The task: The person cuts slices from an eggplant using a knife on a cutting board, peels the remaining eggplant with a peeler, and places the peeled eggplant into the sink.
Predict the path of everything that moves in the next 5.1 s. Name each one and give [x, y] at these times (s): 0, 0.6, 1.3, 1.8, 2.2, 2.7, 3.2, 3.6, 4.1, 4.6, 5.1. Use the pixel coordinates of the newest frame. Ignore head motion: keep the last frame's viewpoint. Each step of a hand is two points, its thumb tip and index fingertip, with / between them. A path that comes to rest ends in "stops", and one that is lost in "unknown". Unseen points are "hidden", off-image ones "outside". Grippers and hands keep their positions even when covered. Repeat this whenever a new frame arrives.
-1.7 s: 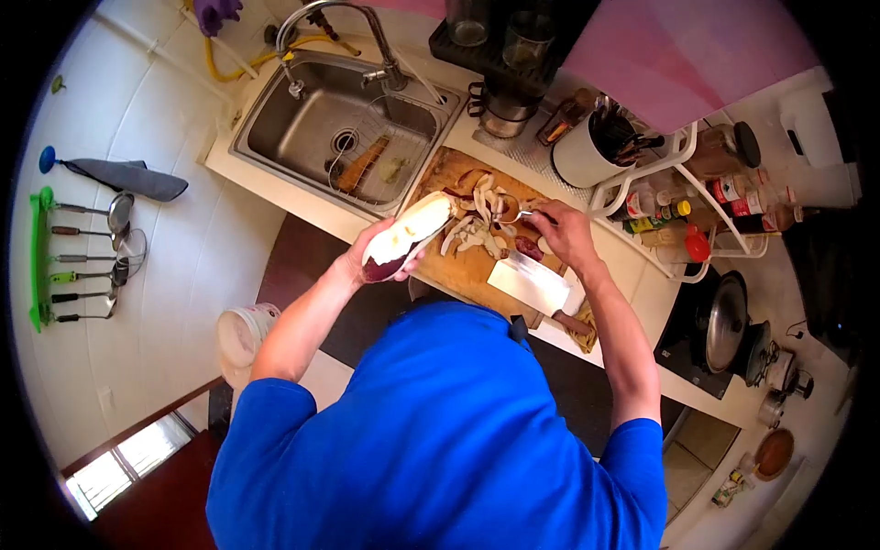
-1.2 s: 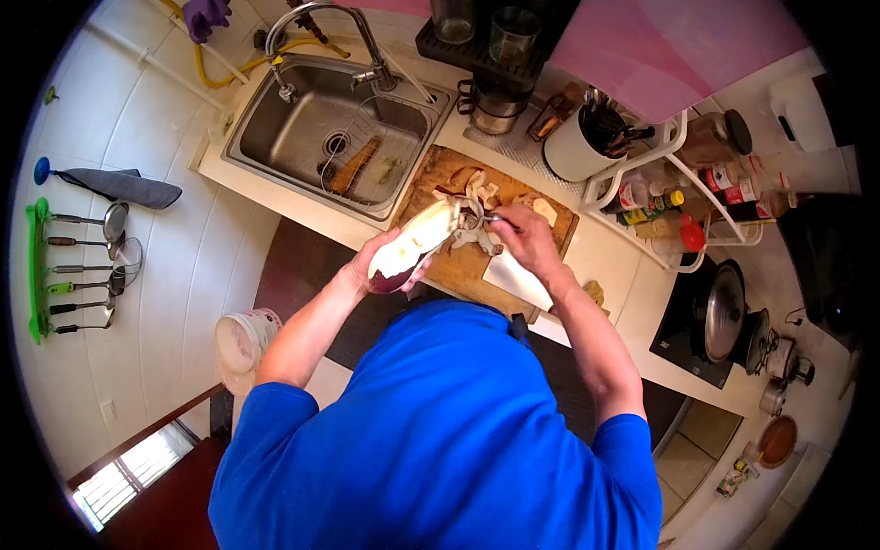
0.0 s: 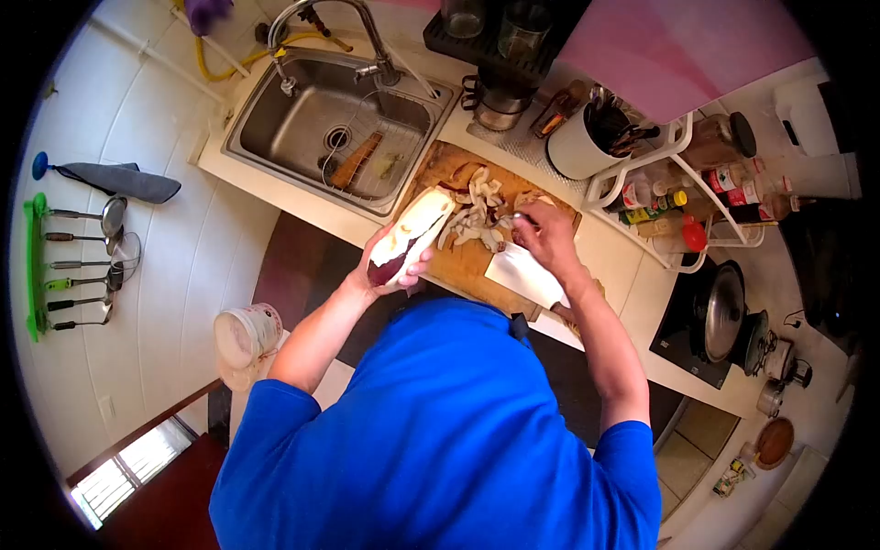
large peeled eggplant: [411, 235] [417, 239] [406, 229] [417, 232] [421, 237] [423, 233] [433, 227] [412, 221] [405, 217] [397, 227] [402, 232]
metal vegetable peeler: [505, 220] [456, 222] [508, 199] [482, 213] [457, 222] [451, 226] [437, 246] [505, 206] [495, 241] [472, 257] [484, 262]
left hand: [392, 221]/[432, 230] [399, 224]/[438, 234] [384, 214]/[424, 221] [406, 206]/[432, 224] [412, 212]/[435, 226] [413, 209]/[436, 222] [424, 203]/[449, 218] [407, 198]/[428, 207] [391, 195]/[413, 202] [379, 206]/[403, 212] [383, 213]/[411, 218]
right hand: [514, 221]/[517, 214] [494, 219]/[496, 207] [525, 205]/[528, 202] [499, 218]/[505, 208] [482, 228]/[485, 216] [479, 226]/[485, 216] [462, 242]/[462, 228] [518, 211]/[522, 199] [500, 246]/[514, 241] [495, 281]/[483, 264] [505, 279]/[500, 269]

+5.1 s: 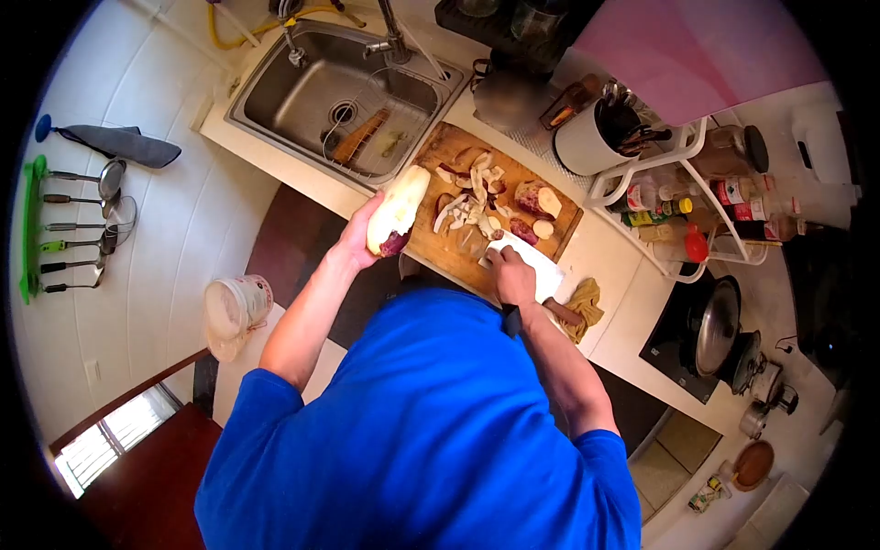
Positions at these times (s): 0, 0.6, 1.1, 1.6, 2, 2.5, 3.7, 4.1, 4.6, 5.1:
large peeled eggplant: [397, 210] [424, 207] [427, 210] [404, 218] [412, 222] [405, 219] [396, 219] [389, 217] [386, 213] [400, 208]
metal vegetable peeler: [480, 249] [488, 202] [449, 199] [518, 201] [461, 209] [471, 202] [472, 191] [501, 211] [478, 247] [495, 234]
left hand: [379, 189]/[408, 197] [407, 197]/[429, 189] [410, 187]/[430, 193] [398, 200]/[414, 209] [407, 204]/[422, 209] [400, 199]/[415, 208] [379, 204]/[405, 198] [369, 204]/[396, 209] [361, 198]/[394, 202] [380, 197]/[409, 198]
right hand: [500, 268]/[495, 257] [493, 220]/[483, 211] [480, 220]/[479, 200] [537, 214]/[533, 202] [491, 216]/[486, 203] [494, 209]/[490, 197] [493, 203]/[489, 193] [511, 212]/[510, 205] [488, 268]/[485, 254] [498, 244]/[493, 242]

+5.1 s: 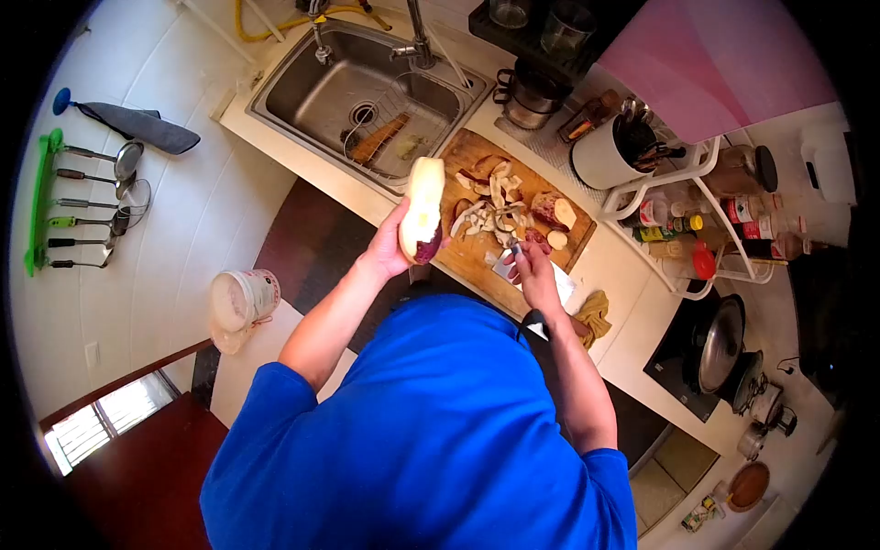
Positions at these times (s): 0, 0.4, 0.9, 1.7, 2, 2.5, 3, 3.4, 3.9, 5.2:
large peeled eggplant: [422, 209] [449, 192] [454, 182] [437, 155] [447, 158] [448, 163] [443, 158] [433, 155] [431, 149] [456, 158]
metal vegetable peeler: [513, 241] [490, 189] [481, 178] [494, 209] [500, 196] [485, 196] [485, 189] [492, 223] [491, 223] [491, 189]
left hand: [403, 197]/[431, 200] [428, 180]/[461, 181] [437, 167]/[468, 172] [430, 139]/[437, 155] [440, 144]/[436, 149] [447, 148]/[446, 152] [443, 141]/[429, 152] [430, 138]/[419, 154] [432, 134]/[421, 140] [457, 144]/[448, 147]
right hand: [515, 251]/[510, 248] [500, 221]/[498, 206] [491, 207]/[491, 190] [496, 232]/[496, 217] [504, 220]/[505, 202] [491, 222]/[495, 202] [493, 216]/[494, 197] [498, 243]/[496, 226] [501, 247]/[500, 232] [499, 215]/[499, 197]

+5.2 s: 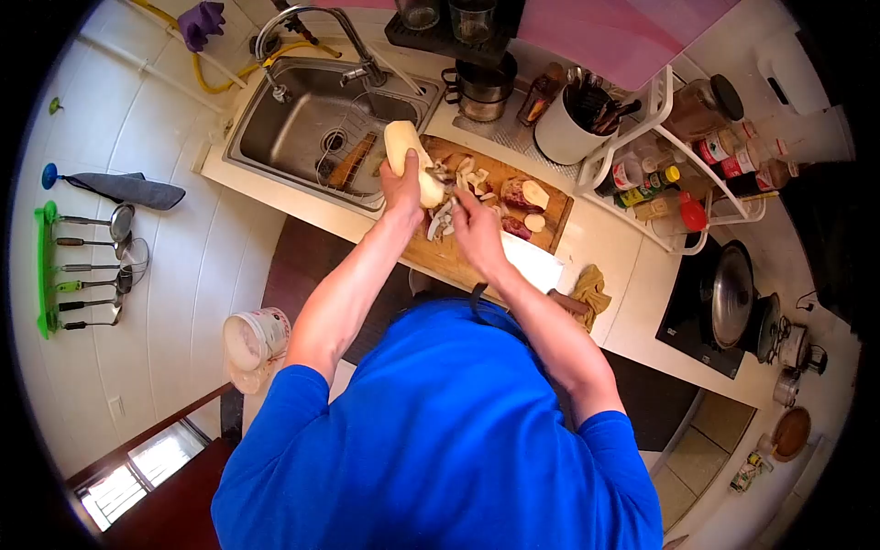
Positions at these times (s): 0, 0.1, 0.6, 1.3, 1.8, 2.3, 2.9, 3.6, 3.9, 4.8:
large peeled eggplant: [413, 164] [406, 164] [408, 158] [399, 161] [382, 175] [383, 189] [393, 187] [409, 175] [400, 165] [405, 164]
metal vegetable peeler: [445, 184] [439, 202] [441, 201] [449, 225] [461, 217] [471, 249] [483, 252] [449, 202] [464, 201] [463, 185]
left hand: [410, 150]/[404, 155] [407, 150]/[398, 153] [402, 144]/[397, 148] [390, 148]/[390, 154] [359, 168]/[383, 170] [358, 183]/[396, 182] [372, 183]/[403, 183] [404, 163]/[419, 166] [390, 150]/[409, 158] [409, 145]/[419, 153]
right hand: [457, 207]/[457, 190] [454, 229]/[452, 211] [452, 228]/[454, 209] [461, 244]/[459, 231] [476, 232]/[467, 224] [486, 258]/[481, 258] [497, 257]/[496, 264] [462, 230]/[465, 214] [474, 224]/[476, 208] [462, 205]/[468, 197]

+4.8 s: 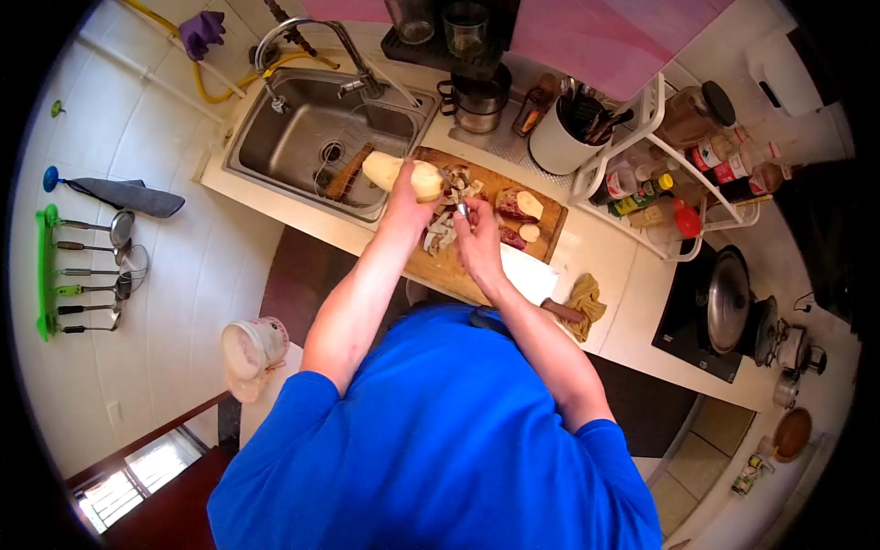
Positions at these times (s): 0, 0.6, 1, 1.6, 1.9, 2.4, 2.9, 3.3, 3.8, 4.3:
large peeled eggplant: [401, 176] [378, 215] [379, 219] [400, 190] [403, 180] [406, 181] [407, 173] [398, 177] [372, 173] [366, 147]
metal vegetable peeler: [458, 197] [466, 263] [476, 264] [438, 232] [454, 198] [457, 194] [458, 191] [458, 221] [455, 233] [460, 251]
left hand: [405, 157]/[415, 164] [368, 199]/[385, 207] [369, 206]/[385, 211] [400, 175]/[413, 176] [402, 165]/[416, 166] [407, 165]/[421, 168] [411, 162]/[414, 166] [396, 163]/[408, 169] [362, 164]/[378, 168] [366, 163]/[351, 147]
right hand: [457, 216]/[463, 208] [473, 280]/[471, 262] [479, 276]/[480, 259] [443, 246]/[446, 228] [463, 226]/[464, 210] [463, 218]/[463, 205] [468, 215]/[471, 198] [461, 231]/[464, 218] [453, 243]/[458, 237] [455, 264]/[466, 250]

